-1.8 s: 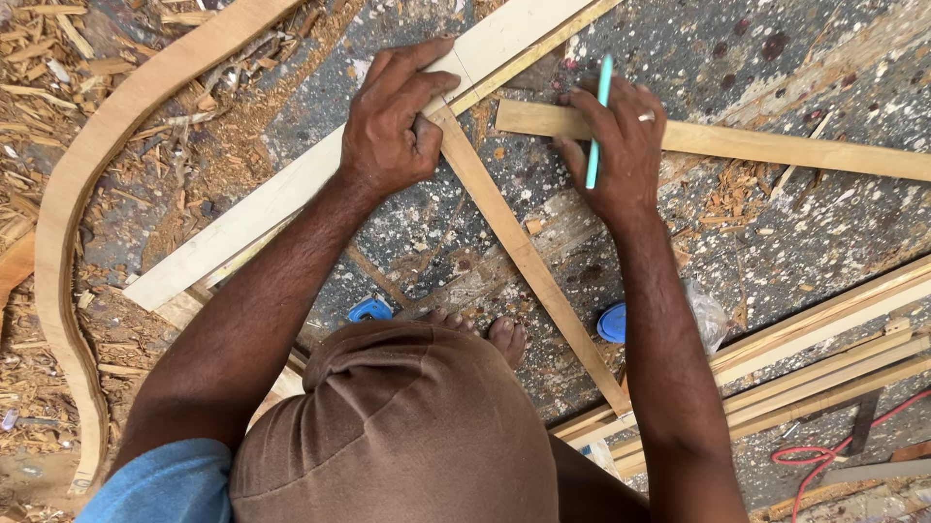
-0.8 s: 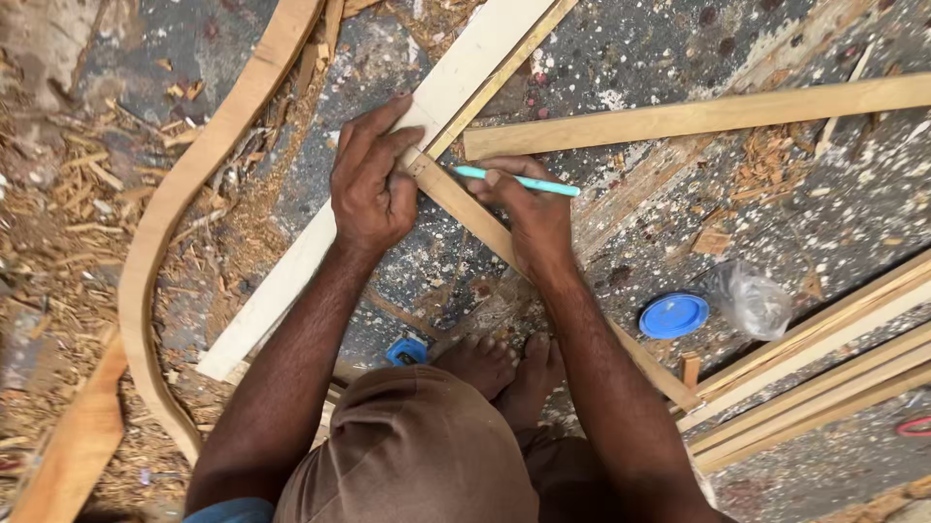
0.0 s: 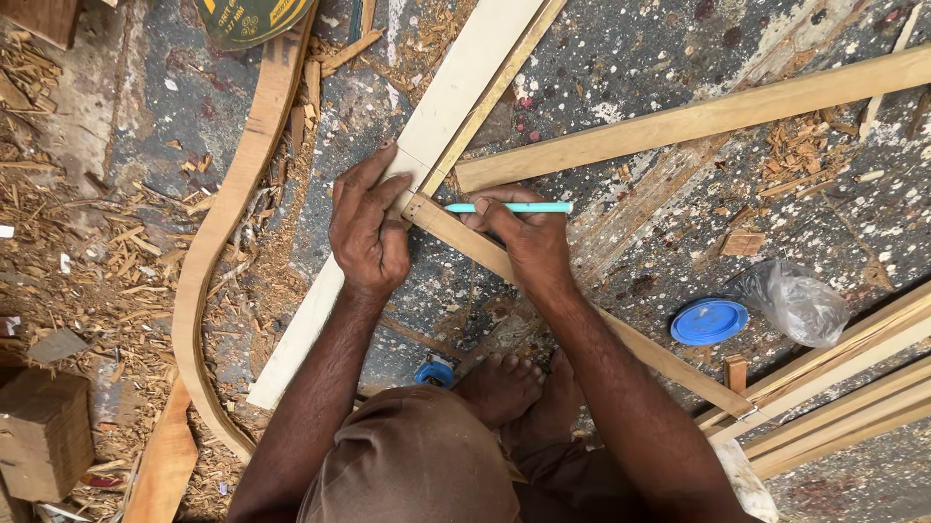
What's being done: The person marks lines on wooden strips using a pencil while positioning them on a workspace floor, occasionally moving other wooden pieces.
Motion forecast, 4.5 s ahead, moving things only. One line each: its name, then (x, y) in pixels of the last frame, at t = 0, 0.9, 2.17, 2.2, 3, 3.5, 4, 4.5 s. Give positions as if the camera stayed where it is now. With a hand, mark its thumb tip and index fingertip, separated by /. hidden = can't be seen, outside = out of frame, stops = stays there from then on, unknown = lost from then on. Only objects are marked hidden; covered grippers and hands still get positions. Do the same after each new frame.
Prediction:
teal pencil: (508, 208) (587, 174) (558, 169) (558, 171) (552, 174) (550, 174) (552, 162) (892, 112)
long straight wooden strip: (720, 115) (733, 127) (735, 132) (736, 133) (732, 132) (729, 132) (773, 107) (748, 71)
left hand: (387, 217)/(406, 177) (387, 228)/(405, 191) (395, 222)/(414, 186) (396, 222)/(414, 185) (439, 220)/(422, 184) (436, 217)/(422, 184) (453, 203)/(434, 174) (451, 188)/(436, 167)
right hand: (484, 205)/(479, 200) (542, 202)/(557, 152) (520, 192)/(531, 152) (519, 191)/(530, 151) (510, 183)/(530, 149) (510, 182)/(528, 150) (513, 190)/(530, 143) (895, 74)/(926, 73)

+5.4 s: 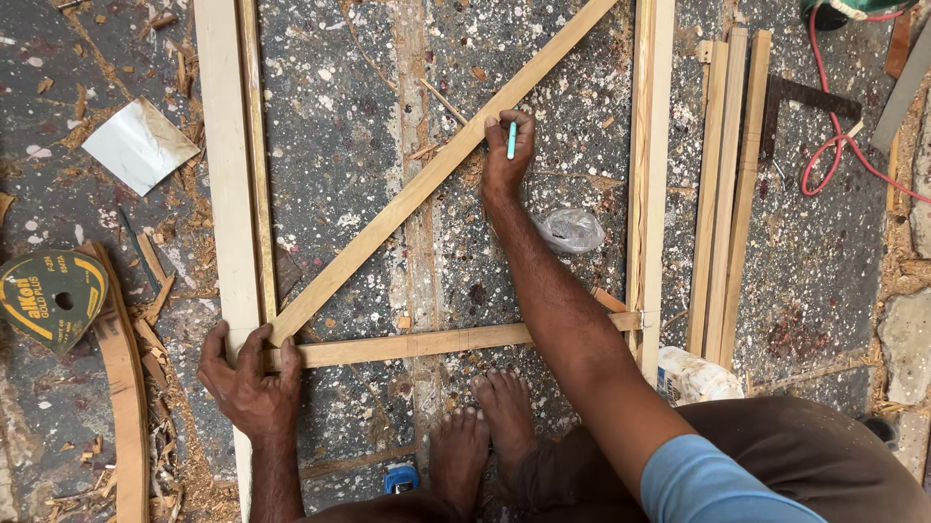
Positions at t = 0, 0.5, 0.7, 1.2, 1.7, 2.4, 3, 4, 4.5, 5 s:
teal pencil: (512, 139) (507, 139) (504, 140) (501, 135) (505, 132) (492, 132) (489, 136) (489, 135) (498, 137) (509, 134)
long straight wooden strip: (458, 147) (451, 153) (447, 156) (447, 151) (447, 148) (439, 145) (434, 155) (436, 154) (441, 159) (446, 164)
left hand: (290, 341)/(268, 333) (288, 344)/(268, 334) (287, 344)/(267, 334) (288, 345)/(266, 333) (289, 347)/(263, 331) (272, 351)/(236, 336) (268, 352)/(242, 334) (269, 357)/(244, 342) (271, 359)/(247, 344) (284, 360)/(259, 344)
right hand: (491, 119)/(500, 116) (487, 119)/(495, 115) (485, 120)/(492, 116) (482, 116)/(489, 111) (479, 115)/(486, 110) (466, 119)/(477, 118) (467, 121)/(475, 121) (470, 120)/(474, 121) (476, 122)/(482, 122) (484, 121)/(495, 122)

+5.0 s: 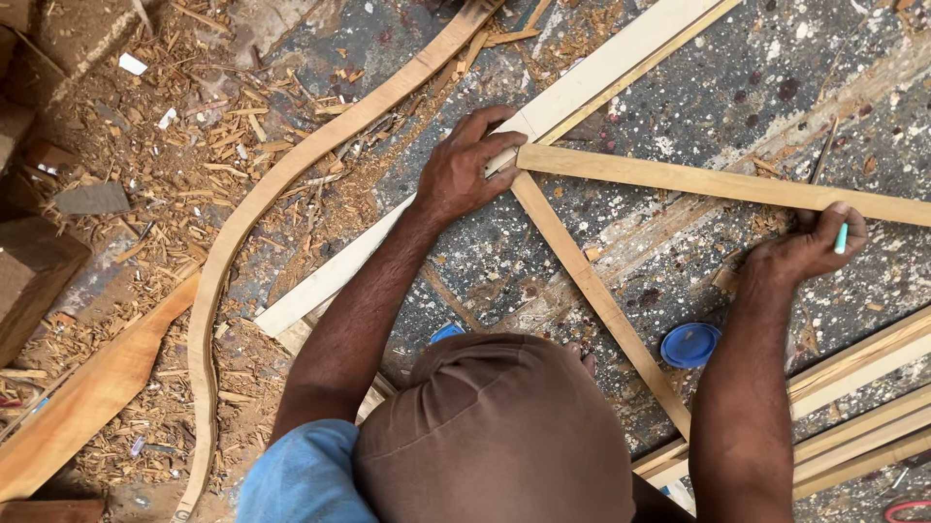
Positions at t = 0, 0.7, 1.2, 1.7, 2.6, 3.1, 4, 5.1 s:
teal pencil: (841, 237) (840, 244) (837, 246) (835, 242) (862, 250) outside (905, 258) (763, 251)
long straight wooden strip: (756, 189) (759, 194) (760, 196) (759, 192) (853, 206) (847, 181) (803, 241) (817, 240)
left hand: (515, 173)/(520, 141) (517, 175)/(523, 137) (519, 174)/(522, 142) (516, 177)/(519, 140) (539, 171)/(545, 134) (524, 181)/(525, 148) (525, 205)/(530, 178) (536, 202)/(541, 171)
right hand: (843, 206)/(846, 215) (839, 213)/(845, 220) (838, 215)/(843, 222) (835, 210)/(841, 216) (873, 219)/(872, 218) outside (870, 270)/(880, 260) (734, 256)/(750, 229)

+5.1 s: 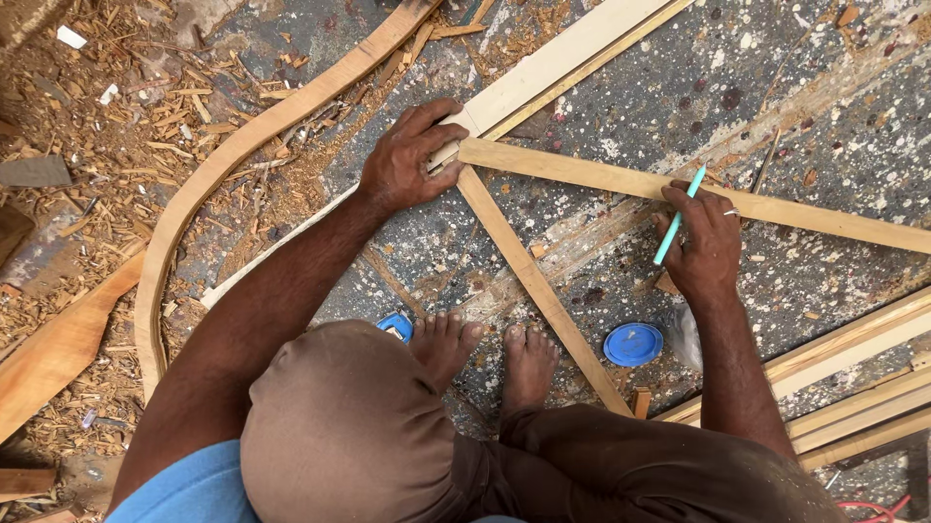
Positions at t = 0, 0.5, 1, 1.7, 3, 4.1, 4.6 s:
teal pencil: (679, 215) (668, 211) (666, 212) (666, 210) (658, 209) (725, 185) (701, 181)
long straight wooden strip: (727, 202) (713, 203) (711, 206) (707, 207) (696, 207) (758, 182) (764, 181)
left hand: (458, 166)/(461, 133) (463, 169)/(468, 137) (462, 169)/(469, 137) (462, 169)/(468, 138) (461, 173)/(462, 140) (437, 145)/(460, 107) (460, 178)/(445, 109)
right hand: (654, 221)/(667, 193) (644, 215)/(653, 187) (648, 218)/(651, 192) (642, 216)/(648, 191) (640, 209)/(639, 190) (722, 192)/(719, 168) (696, 183)/(707, 154)

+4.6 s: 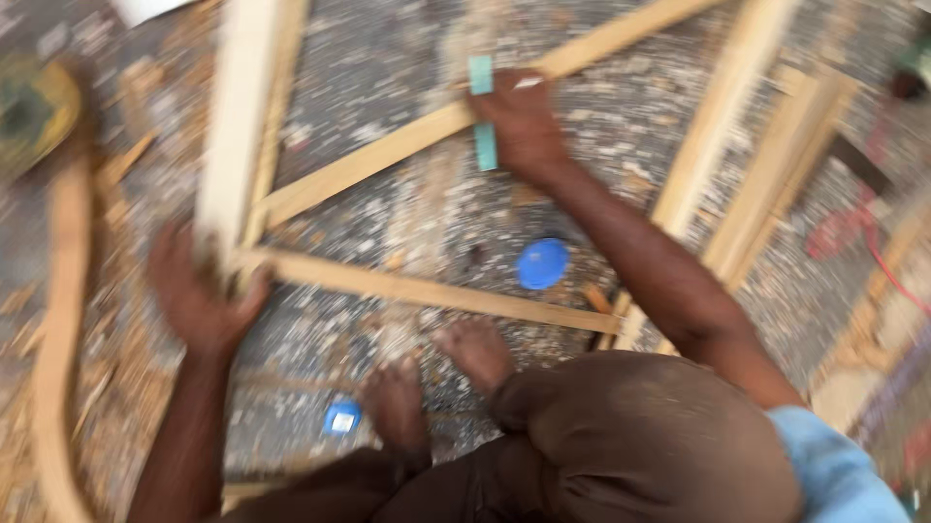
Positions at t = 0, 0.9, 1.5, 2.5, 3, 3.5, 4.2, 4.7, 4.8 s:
teal pencil: (483, 113) (451, 161) (452, 153) (690, 79) (683, 63) (681, 62) (675, 53) (680, 55) (686, 63)
long straight wooden strip: (531, 76) (583, 85) (583, 78) (575, 79) (558, 73) (553, 75) (540, 73) (557, 69) (556, 78)
left hand: (269, 259)/(193, 218) (300, 240)/(261, 218) (295, 239)/(253, 213) (280, 230)/(258, 207) (283, 239)/(261, 217) (284, 243)/(262, 222) (281, 247)/(251, 224) (269, 242)/(236, 219) (275, 243)/(244, 218)
right hand: (482, 117)/(466, 88) (453, 160)/(433, 141) (441, 168)/(431, 136) (687, 49)/(694, 42) (676, 35)/(687, 26) (677, 36)/(685, 29) (666, 31)/(670, 27) (669, 34)/(663, 39) (674, 34)/(665, 39)

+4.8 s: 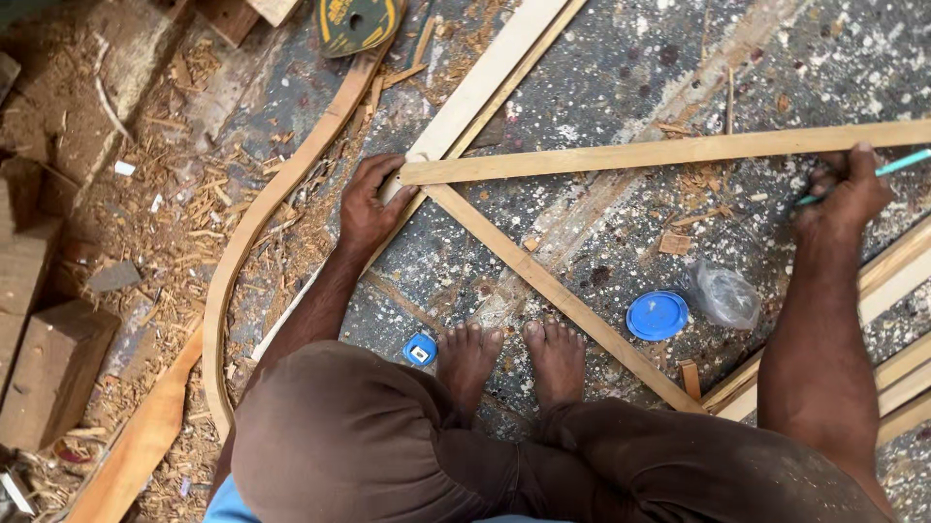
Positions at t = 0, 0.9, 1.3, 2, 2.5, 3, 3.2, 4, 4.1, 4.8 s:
teal pencil: (864, 177) (867, 184) (858, 186) (867, 193) (855, 224) (859, 217) (856, 211) (839, 214) (836, 212) (829, 181)
long straight wooden strip: (713, 148) (714, 155) (708, 156) (717, 170) (711, 201) (701, 191) (702, 181) (672, 144) (675, 144) (762, 109)
left hand: (413, 192)/(401, 162) (411, 193)/(405, 165) (407, 195)/(390, 153) (408, 192)/(402, 172) (406, 188)/(401, 170) (406, 183)/(396, 158) (407, 183)/(398, 159) (406, 183)/(398, 158) (405, 183)/(398, 155) (396, 169)/(394, 151)
right hand: (861, 144)/(848, 147) (862, 159)/(851, 150) (854, 158)/(837, 152) (866, 163)/(849, 162) (887, 191)/(869, 195) (887, 181)/(857, 181) (874, 178)/(842, 175) (821, 188)/(817, 184) (815, 190)/(816, 185) (816, 161)/(812, 153)

